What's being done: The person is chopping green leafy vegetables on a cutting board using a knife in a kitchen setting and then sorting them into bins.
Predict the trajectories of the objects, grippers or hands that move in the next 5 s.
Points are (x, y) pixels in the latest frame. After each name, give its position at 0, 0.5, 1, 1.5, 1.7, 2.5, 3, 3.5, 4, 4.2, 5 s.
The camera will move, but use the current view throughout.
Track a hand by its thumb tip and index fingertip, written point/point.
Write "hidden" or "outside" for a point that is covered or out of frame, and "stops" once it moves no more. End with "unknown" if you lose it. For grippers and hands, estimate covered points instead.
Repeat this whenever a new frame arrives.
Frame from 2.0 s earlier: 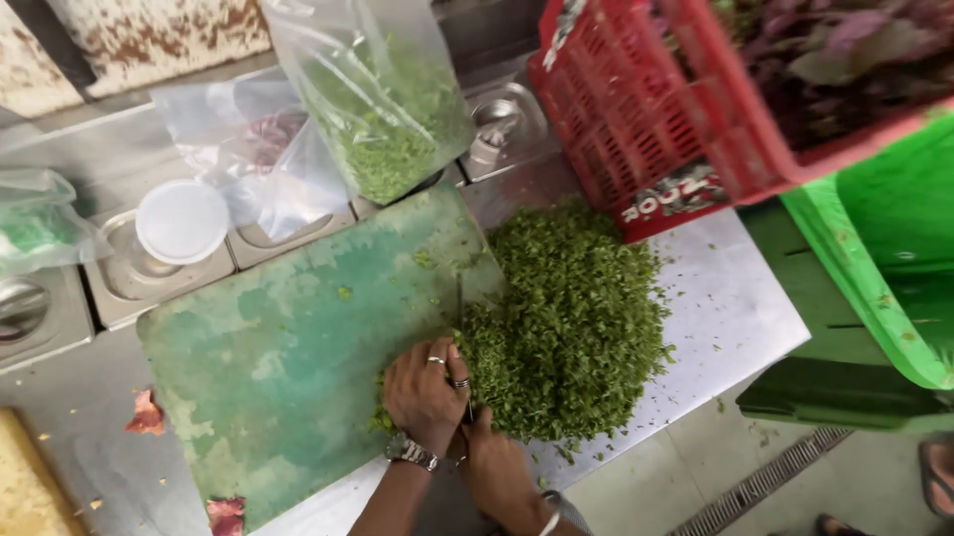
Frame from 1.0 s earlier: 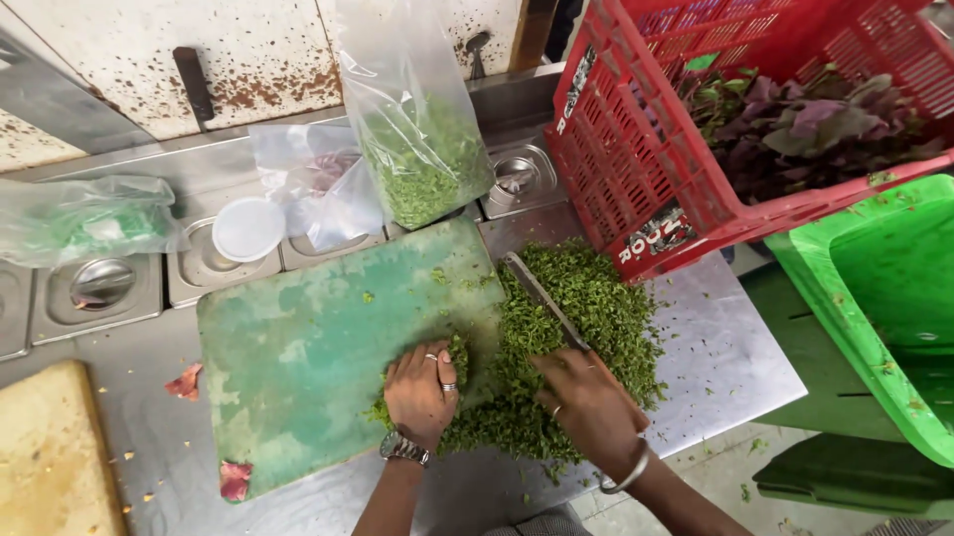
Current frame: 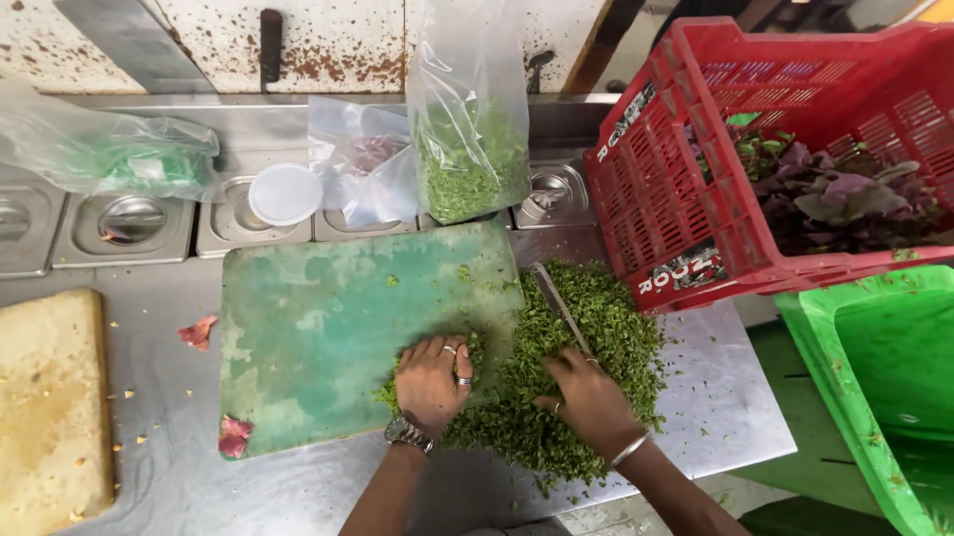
wooden-handled kitchen knife: (584, 351) (584, 351) (584, 351) (584, 351) (584, 351) (584, 351) (603, 374) (508, 400) (513, 441) (495, 401) (497, 417)
bunch of leafy greens: (431, 375) (433, 373) (429, 365) (418, 373) (424, 375) (427, 347) (433, 348) (435, 384) (429, 375) (429, 374) (431, 366)
left hand: (462, 348)/(460, 341) (464, 348)/(464, 340) (461, 353)/(459, 337) (454, 344)/(452, 341) (455, 346)/(450, 338) (457, 333)/(452, 319) (466, 340)/(464, 322) (475, 373)/(471, 352) (472, 363)/(470, 352) (470, 368)/(470, 354) (467, 349)/(461, 340)
right hand: (542, 388)/(546, 357) (558, 345)/(556, 333) (475, 332)/(454, 312) (471, 405)/(458, 315) (469, 386)/(465, 338) (559, 368)/(573, 330) (612, 413)/(616, 374) (519, 434)/(534, 433) (520, 480)/(532, 470) (508, 458)/(517, 433) (491, 488)/(503, 468)

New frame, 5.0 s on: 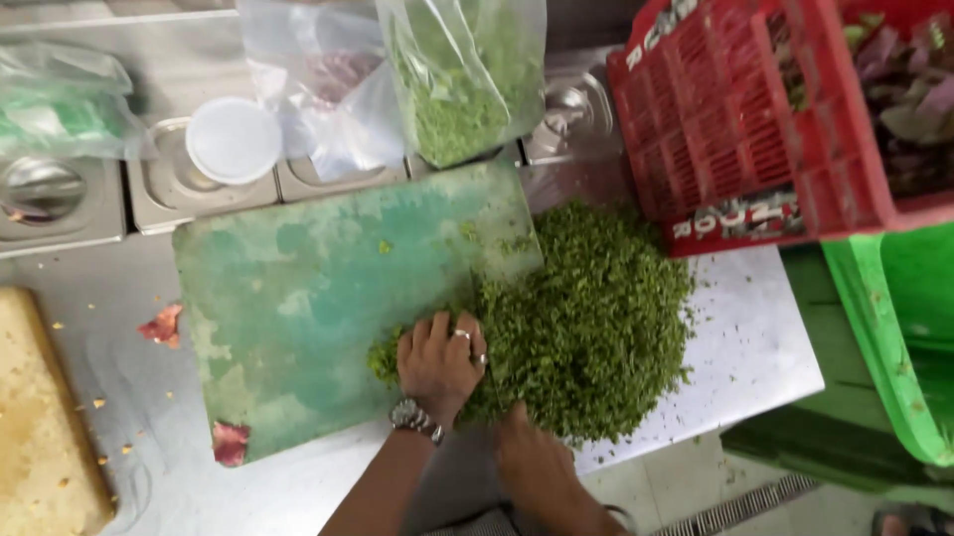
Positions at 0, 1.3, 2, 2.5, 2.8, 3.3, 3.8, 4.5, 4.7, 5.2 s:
wooden-handled kitchen knife: (507, 384) (493, 405) (510, 378) (634, 344) (624, 325) (611, 313) (611, 313) (611, 313) (611, 313) (623, 324)
left hand: (473, 327)/(465, 316) (468, 323)/(464, 319) (468, 322)/(464, 316) (465, 330)/(461, 319) (464, 331)/(461, 320) (464, 327)/(459, 318) (452, 328)/(445, 313) (442, 321)/(431, 302) (439, 311)/(434, 299) (462, 335)/(457, 322)
right hand: (506, 462)/(517, 439) (489, 443)/(490, 440) (499, 422)/(519, 409) (642, 389)/(659, 393) (608, 390)/(615, 368) (513, 330)/(514, 319) (481, 357)/(458, 299) (482, 343)/(465, 280) (562, 333)/(568, 314) (640, 374)/(659, 334)

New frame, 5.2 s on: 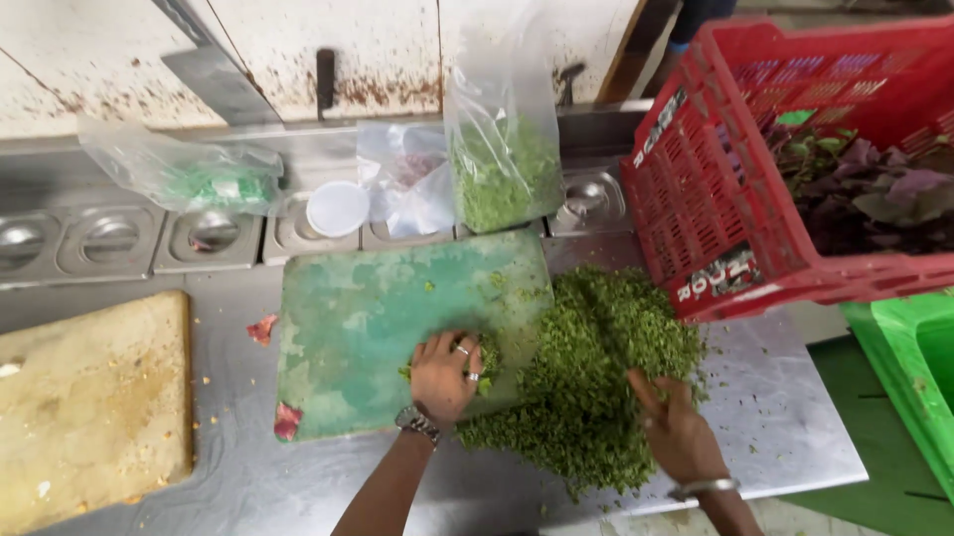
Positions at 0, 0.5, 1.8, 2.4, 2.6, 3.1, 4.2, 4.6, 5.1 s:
wooden-handled kitchen knife: (629, 372) (523, 405) (511, 446) (501, 447) (501, 417) (489, 414) (511, 416) (593, 399) (614, 352)
left hand: (473, 351)/(471, 341) (478, 367)/(477, 359) (478, 366)/(481, 356) (478, 361)/(480, 348) (476, 358)/(479, 345) (475, 351)/(475, 345) (476, 341)/(476, 337) (475, 340)/(476, 336) (467, 346)/(465, 343)
right hand: (640, 416)/(660, 381) (525, 440)/(539, 433) (499, 479)/(520, 462) (483, 482)/(499, 472) (483, 474)/(490, 469) (472, 462)/(485, 454) (498, 458)/(514, 444) (586, 437)/(601, 434) (524, 411)/(539, 366)

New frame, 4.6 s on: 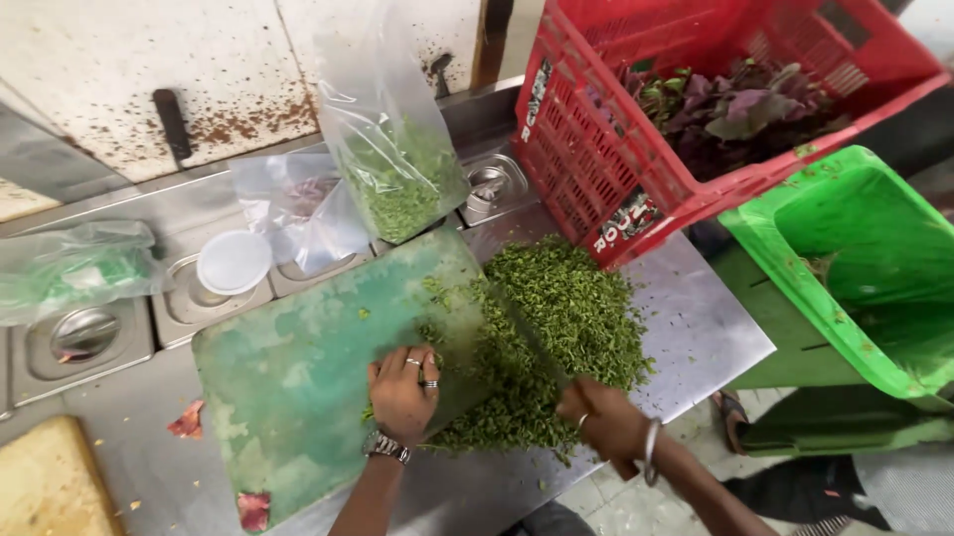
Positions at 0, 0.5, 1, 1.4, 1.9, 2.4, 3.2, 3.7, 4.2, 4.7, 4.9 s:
wooden-handled kitchen knife: (555, 372) (560, 322) (560, 322) (560, 322) (571, 320) (496, 407) (500, 436) (484, 422) (472, 426) (474, 442) (484, 441)
bunch of leafy greens: (405, 387) (408, 396) (405, 396) (403, 374) (415, 399) (424, 408) (418, 404) (416, 404) (416, 403) stops
left hand: (430, 356)/(428, 352) (422, 365)/(419, 361) (417, 373)/(405, 356) (403, 358)/(400, 352) (427, 374)/(424, 369) (442, 380)/(438, 376) (444, 379)/(442, 377) (444, 379)/(439, 377) (441, 375)/(437, 375) (438, 371)/(433, 373) (437, 368)/(432, 372)
right hand: (559, 410)/(572, 402) (497, 407)/(499, 360) (433, 380)/(418, 348) (525, 358)/(531, 319) (590, 356)/(598, 336) (510, 439)/(526, 429) (500, 464)/(515, 453) (490, 469)/(506, 456) (479, 490)/(486, 474) (478, 487)/(488, 471) (477, 477)/(494, 465)

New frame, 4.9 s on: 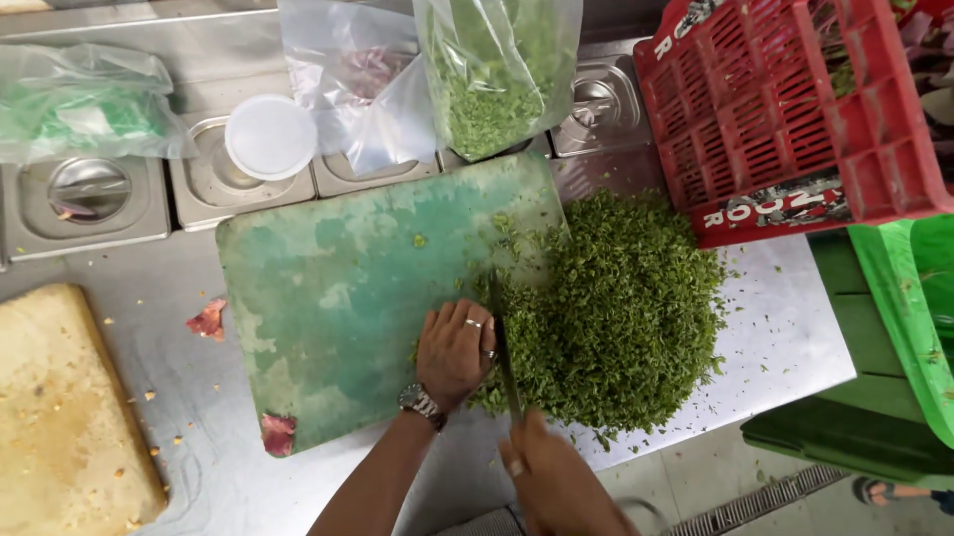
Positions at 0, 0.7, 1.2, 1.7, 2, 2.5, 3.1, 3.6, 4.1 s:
wooden-handled kitchen knife: (510, 393) (485, 384) (572, 344) (646, 321) (637, 290) (637, 290) (644, 305) (557, 331) (530, 372)
bunch of leafy greens: (456, 348) (455, 346) (459, 323) (462, 325) (477, 343) (464, 338) (471, 331) (486, 359) (480, 362)
left hand: (490, 322)/(483, 324) (487, 320)/(483, 320) (484, 300)/(476, 294) (486, 297)/(480, 293) (492, 311)/(483, 315) (484, 327)/(471, 314) (474, 306)/(470, 299) (495, 332)/(488, 331) (501, 331)/(492, 328)
right hand: (502, 435)/(520, 424) (482, 447)/(484, 434) (573, 393)/(595, 384) (670, 373)/(689, 351) (532, 398)/(542, 324) (497, 335)/(489, 303) (670, 378)/(687, 332) (587, 385)/(593, 360) (552, 420)/(568, 399)

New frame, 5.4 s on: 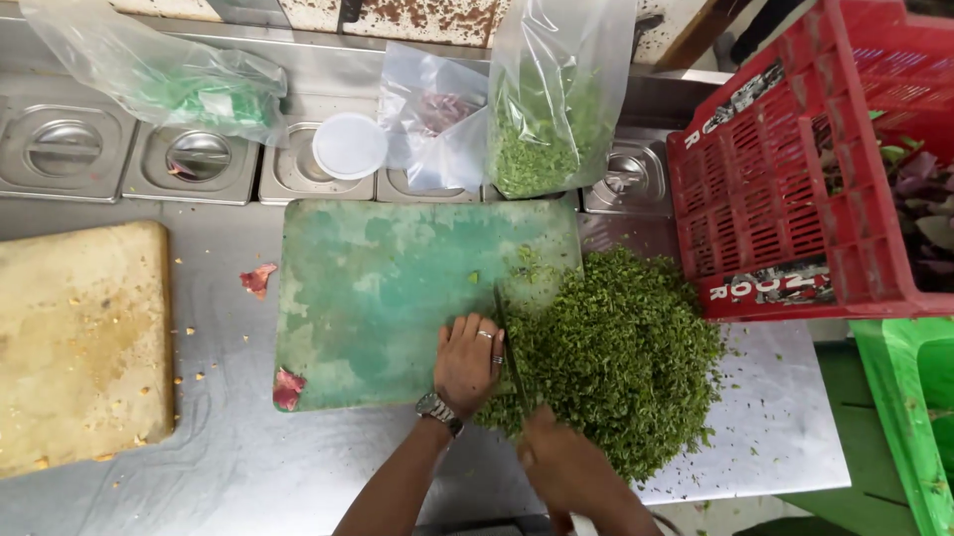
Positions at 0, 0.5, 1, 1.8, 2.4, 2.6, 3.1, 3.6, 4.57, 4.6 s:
wooden-handled kitchen knife: (522, 396) (506, 384) (497, 384) (483, 380) (639, 385) (649, 366) (642, 371) (642, 371) (529, 386) (523, 392)
left hand: (501, 335)/(492, 336) (499, 331)/(490, 331) (497, 326)/(489, 330) (492, 323)/(484, 324) (492, 314)/(485, 316) (492, 332)/(483, 336) (479, 325)/(473, 326) (475, 328)/(468, 327) (493, 343)/(485, 347) (493, 343)/(486, 347)
right hand: (523, 455)/(536, 428) (510, 439)/(521, 430) (498, 443)/(510, 430) (490, 432)/(512, 414) (646, 431)/(665, 426) (651, 420)/(671, 392) (484, 388)/(495, 329) (482, 364)/(488, 334) (539, 424)/(551, 421) (532, 428)/(546, 425)

